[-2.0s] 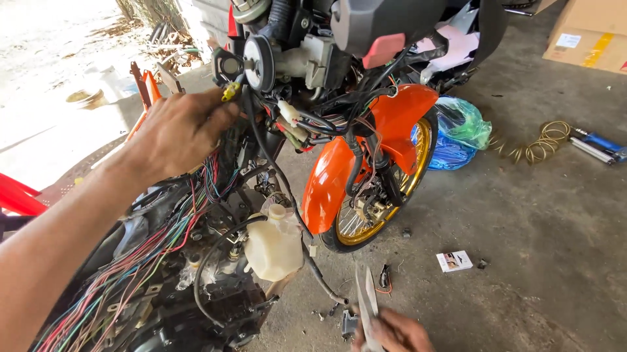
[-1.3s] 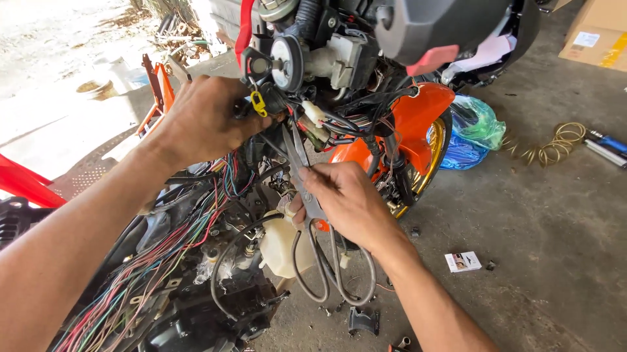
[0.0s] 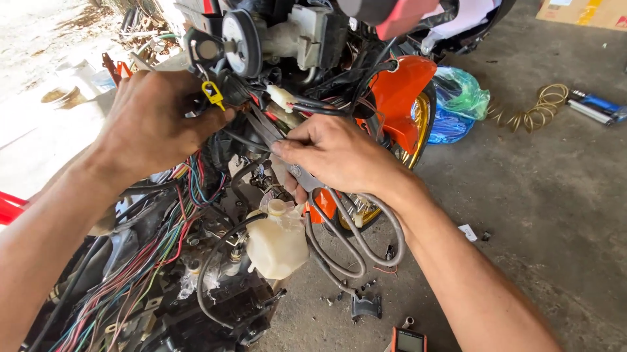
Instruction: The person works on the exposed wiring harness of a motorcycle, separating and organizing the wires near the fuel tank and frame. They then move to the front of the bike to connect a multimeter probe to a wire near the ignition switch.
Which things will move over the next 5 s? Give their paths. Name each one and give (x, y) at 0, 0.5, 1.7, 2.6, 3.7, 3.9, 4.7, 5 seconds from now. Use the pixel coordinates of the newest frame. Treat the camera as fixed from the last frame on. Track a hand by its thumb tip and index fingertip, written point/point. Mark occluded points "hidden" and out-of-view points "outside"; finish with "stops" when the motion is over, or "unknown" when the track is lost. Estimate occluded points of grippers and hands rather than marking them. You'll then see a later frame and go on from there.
large metal scissors: (307, 178) (293, 177) (310, 169) (318, 155) (313, 152) (324, 154) (333, 140) (322, 136)
multicolored wiring harness: (181, 200) (185, 217) (195, 213) (191, 209) (196, 201) (202, 202) (193, 203) (187, 203)
left hand: (226, 117)/(210, 122) (232, 115)/(222, 112) (234, 122)/(218, 106) (234, 121)/(210, 92) (241, 118)/(211, 92) (246, 119)/(219, 76) (237, 113)/(213, 74) (230, 115)/(214, 84)
right hand: (274, 149)/(298, 180) (263, 147)/(293, 173) (271, 144)/(277, 164) (270, 129)/(301, 163) (261, 127)/(277, 156) (267, 131)/(299, 160) (285, 123)/(325, 130) (276, 126)/(317, 142)

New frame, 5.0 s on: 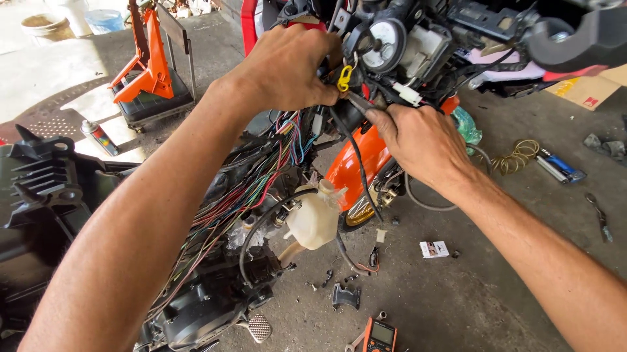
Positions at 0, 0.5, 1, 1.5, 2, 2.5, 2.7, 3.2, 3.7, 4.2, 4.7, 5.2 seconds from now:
large metal scissors: (404, 132) (436, 318) hidden hidden hidden hidden hidden hidden hidden hidden hidden hidden
multicolored wiring harness: (271, 161) (280, 169) (283, 158) (297, 153) (296, 155) (286, 166) (281, 160) (289, 164) (288, 168) (310, 183) (308, 179) (308, 177)
left hand: (335, 97)/(327, 68) (328, 94)/(332, 80) (347, 105)/(339, 93) (329, 90)/(326, 93) (349, 92)/(337, 96) (350, 123)/(337, 110) (352, 112)/(341, 111) (348, 107)/(337, 109) (349, 106)/(341, 92) (339, 122)/(336, 102) (342, 117)/(337, 103) (342, 120)/(337, 91)
right hand: (371, 115)/(393, 136) (406, 287)/(411, 303) (341, 306)/(347, 313) (358, 130)/(363, 107) (345, 117)/(353, 113) (345, 127)/(352, 120) (353, 129)/(356, 114) (349, 122)/(356, 112) (349, 121)/(352, 109) (349, 128)/(359, 111) (344, 128)/(362, 108) (343, 126)/(357, 115)

